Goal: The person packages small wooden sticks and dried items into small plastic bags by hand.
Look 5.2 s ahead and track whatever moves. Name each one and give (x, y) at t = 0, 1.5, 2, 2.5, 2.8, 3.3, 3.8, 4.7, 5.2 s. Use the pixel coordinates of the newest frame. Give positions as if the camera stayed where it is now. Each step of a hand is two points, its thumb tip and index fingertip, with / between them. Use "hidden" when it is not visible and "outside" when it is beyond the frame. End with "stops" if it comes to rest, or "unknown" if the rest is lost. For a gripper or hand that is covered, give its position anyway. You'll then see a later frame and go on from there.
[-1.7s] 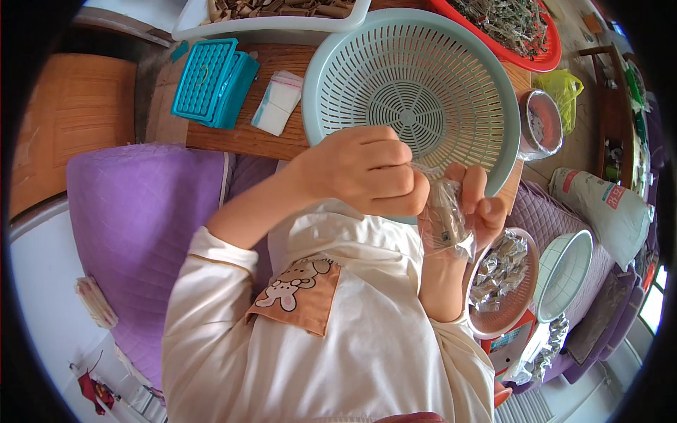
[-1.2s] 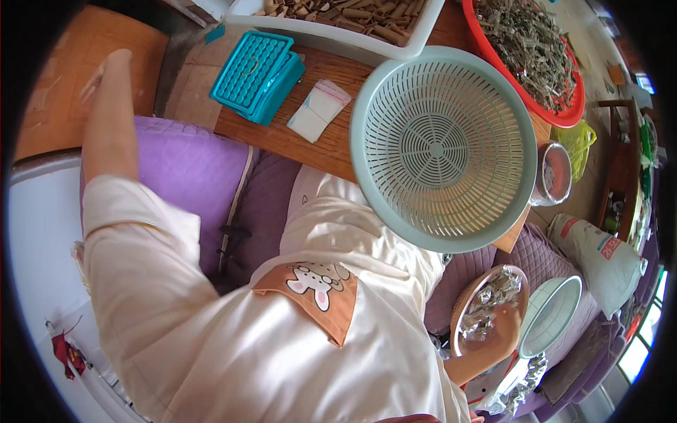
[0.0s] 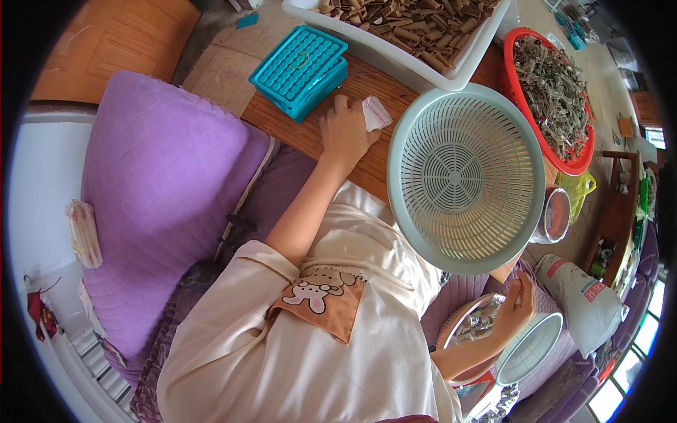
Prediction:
rubber-banded stack of small plastic bags: (370, 116) (457, 253) (468, 262) (475, 235) (482, 226) (476, 220) (473, 219) (479, 201) (428, 233)
left hand: (374, 131)/(356, 105) (440, 246)/(436, 221) (447, 282)/(445, 253) (469, 194)/(462, 198) (465, 181)/(458, 186) (468, 187)/(457, 189) (459, 185)/(457, 168) (450, 223)/(448, 213) (413, 203)/(419, 186)
right hand: (519, 280)/(520, 273) (442, 280)/(454, 242) (452, 284)/(450, 246) (477, 243)/(454, 246) (492, 244)/(470, 240) (486, 243)/(460, 241) (481, 227)/(463, 240) (474, 220)/(475, 200) (434, 248)/(436, 216)

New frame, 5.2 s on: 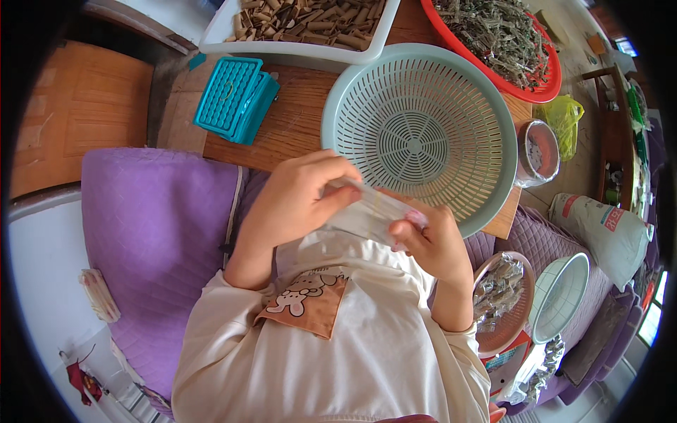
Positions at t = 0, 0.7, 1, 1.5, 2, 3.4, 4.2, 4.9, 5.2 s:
rubber-banded stack of small plastic bags: (370, 214) (210, 92) stops
grey-green plastic colander: (418, 144) (412, 143) (422, 154) (587, 292) (565, 295) stops
pink plastic colander: (500, 302) (500, 302) (500, 302) (500, 302) (500, 309) (497, 302) (428, 136) (443, 142) (443, 142)
large clear zip bag: hidden hidden hidden hidden (530, 372) (602, 392) (585, 220) (457, 134) (439, 138)
left hand: (352, 188)/(352, 169) (183, 88)/(176, 89) (192, 104)/(202, 90) (425, 265)/(426, 259) (464, 285)/(458, 277) (452, 290)/(455, 282) (370, 190)/(355, 161) (400, 102)/(367, 28) (380, 85)/(381, 69)
right hand: (390, 226)/(388, 192) (437, 225)/(450, 210) (434, 236)/(451, 211) (550, 339)/(554, 331) (529, 361)/(529, 357) (588, 418)/(592, 412) (634, 317)/(642, 272) (546, 166)/(535, 149) (550, 146)/(535, 136)

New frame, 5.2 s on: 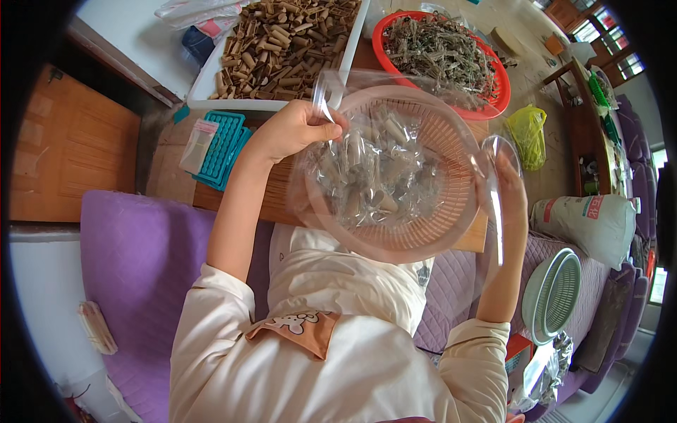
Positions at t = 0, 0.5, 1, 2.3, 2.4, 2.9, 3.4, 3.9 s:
large clear zip bag: (397, 169) (367, 153) (323, 156) (320, 120) (320, 111) (330, 122) (311, 125) (324, 115)
left hand: (340, 131)/(341, 117) (340, 151)/(333, 152) (279, 152)/(262, 158) (393, 146)/(404, 92) (385, 126)/(389, 89) (341, 101)/(328, 41) (337, 181)/(347, 164) (256, 59)/(302, 30)
right hand: (503, 155)/(487, 149) (348, 223)/(400, 141) (384, 160)/(387, 127) (273, 219)/(261, 157) (277, 206)/(271, 151) (278, 235)/(270, 188) (355, 142)/(347, 101) (398, 89)/(450, 38)

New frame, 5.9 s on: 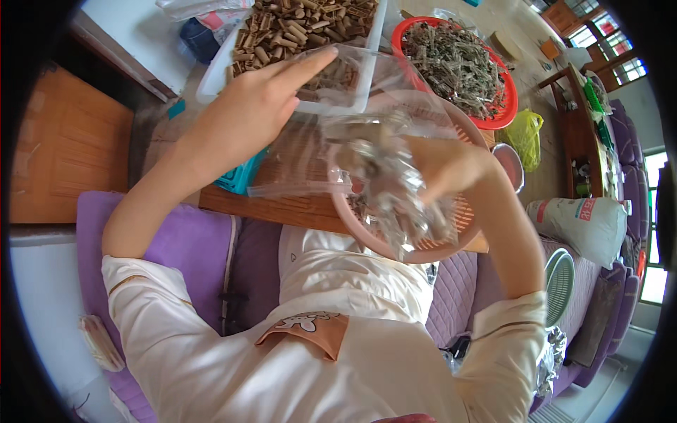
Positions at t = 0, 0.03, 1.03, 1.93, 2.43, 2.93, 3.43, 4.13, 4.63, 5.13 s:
large clear zip bag: (323, 122) (321, 119) (306, 104) (302, 87) (323, 88) (314, 97) (310, 90) (296, 94) stops
handful of wrapped stick packets: (386, 174) (368, 167) (340, 113) (311, 72) (319, 67) (313, 78) (314, 74) hidden hidden hidden
handful of wrapped stick packets: hidden hidden hidden hidden (382, 148) (381, 151) (403, 134) (288, 93) (308, 95) (312, 90)
left hand: (291, 98)/(332, 53) (289, 98)/(330, 53) (271, 99)/(327, 53) (255, 77)/(295, 39) (266, 83)/(298, 39) (289, 137)/(295, 116) (267, 125)/(276, 81) (243, 121)/(255, 97) (235, 148)/(262, 103) (271, 157)/(288, 136)
right hand: (404, 202)/(372, 168) (388, 195)/(363, 173) (331, 130)/(336, 137) (340, 66)/(340, 51) (350, 176)/(379, 122) (363, 168)/(380, 128) (405, 148)/(414, 118) (318, 124)/(295, 70) (319, 60)/(305, 7) (412, 65)/(453, 34)

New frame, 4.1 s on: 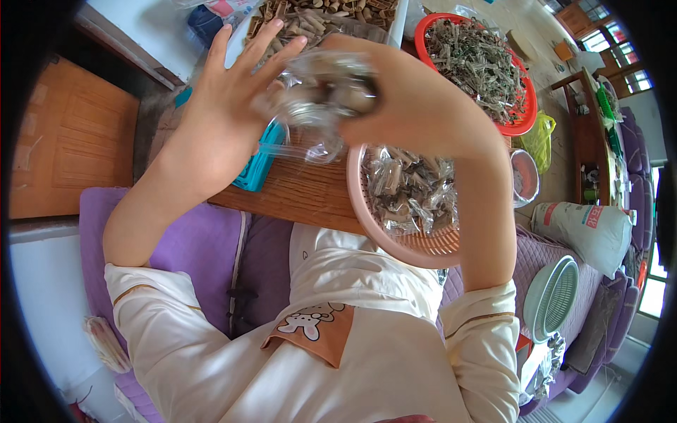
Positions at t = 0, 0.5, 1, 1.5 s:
handful of wrapped stick packets: (319, 91) (337, 91) (341, 86) (345, 90)
left hand: (263, 117)/(277, 91) (253, 145)/(283, 97) (293, 157)/(312, 135) (293, 165)/(311, 148)
right hand: (350, 127)/(325, 65) (349, 54)/outside (447, 68)/(489, 40) (407, 220)/(390, 161)

